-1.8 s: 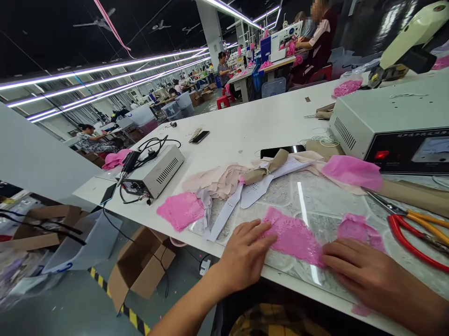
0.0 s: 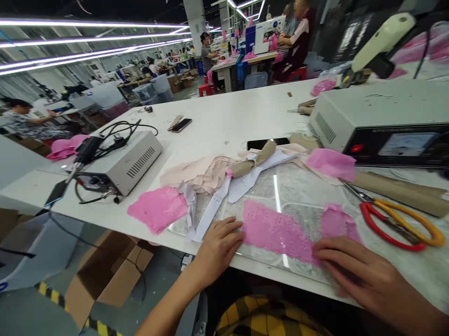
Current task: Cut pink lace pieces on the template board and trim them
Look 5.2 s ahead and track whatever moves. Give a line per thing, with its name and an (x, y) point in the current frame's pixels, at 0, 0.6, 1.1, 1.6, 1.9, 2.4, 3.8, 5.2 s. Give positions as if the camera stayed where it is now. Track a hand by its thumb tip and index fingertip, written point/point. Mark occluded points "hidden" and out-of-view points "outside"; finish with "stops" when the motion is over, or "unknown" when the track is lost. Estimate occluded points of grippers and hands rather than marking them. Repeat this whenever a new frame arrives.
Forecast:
left hand: (241, 240)/(245, 238) (243, 239)/(247, 238) (245, 241)/(247, 242) (245, 236)/(249, 239) (243, 240)/(247, 240) (240, 240)/(245, 242) (269, 268)/(280, 244) (259, 271)/(264, 235)
right hand: (331, 262)/(318, 260) (330, 265)/(319, 262) (327, 269)/(317, 263) (327, 256)/(322, 263) (326, 262)/(319, 263) (326, 258)/(321, 263) (338, 273)/(307, 265) unknown

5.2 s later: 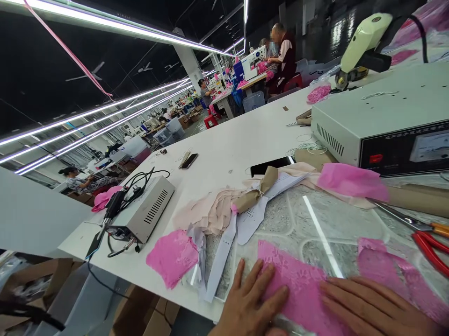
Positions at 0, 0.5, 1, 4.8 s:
pink lace panel: (298, 287) (307, 292) (304, 296) (308, 305)
red and yellow scissors: (424, 237) (424, 237) (424, 237) outside
left hand: outside/(287, 289) outside/(280, 308) outside (297, 295)/(324, 298)

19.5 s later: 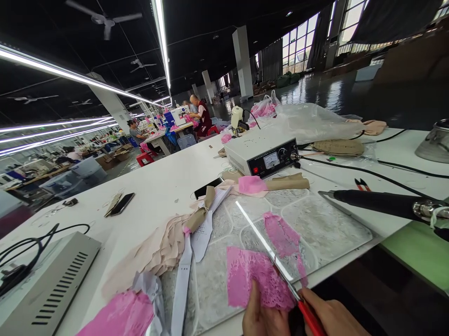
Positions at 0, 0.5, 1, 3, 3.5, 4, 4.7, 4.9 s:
pink lace panel: (257, 278) (257, 280) (259, 282) (244, 288) (243, 286) (243, 290) stops
red and yellow scissors: hidden (314, 288) (303, 287) hidden (293, 206) (293, 206) (293, 206) hidden
left hand: (256, 277)/(263, 269) (256, 279)/(266, 267) (255, 280)/(266, 267) (226, 293)/(225, 273) (223, 293)/(220, 270) (221, 297)/(217, 273) (219, 301)/(216, 276) (219, 310)/(217, 283)

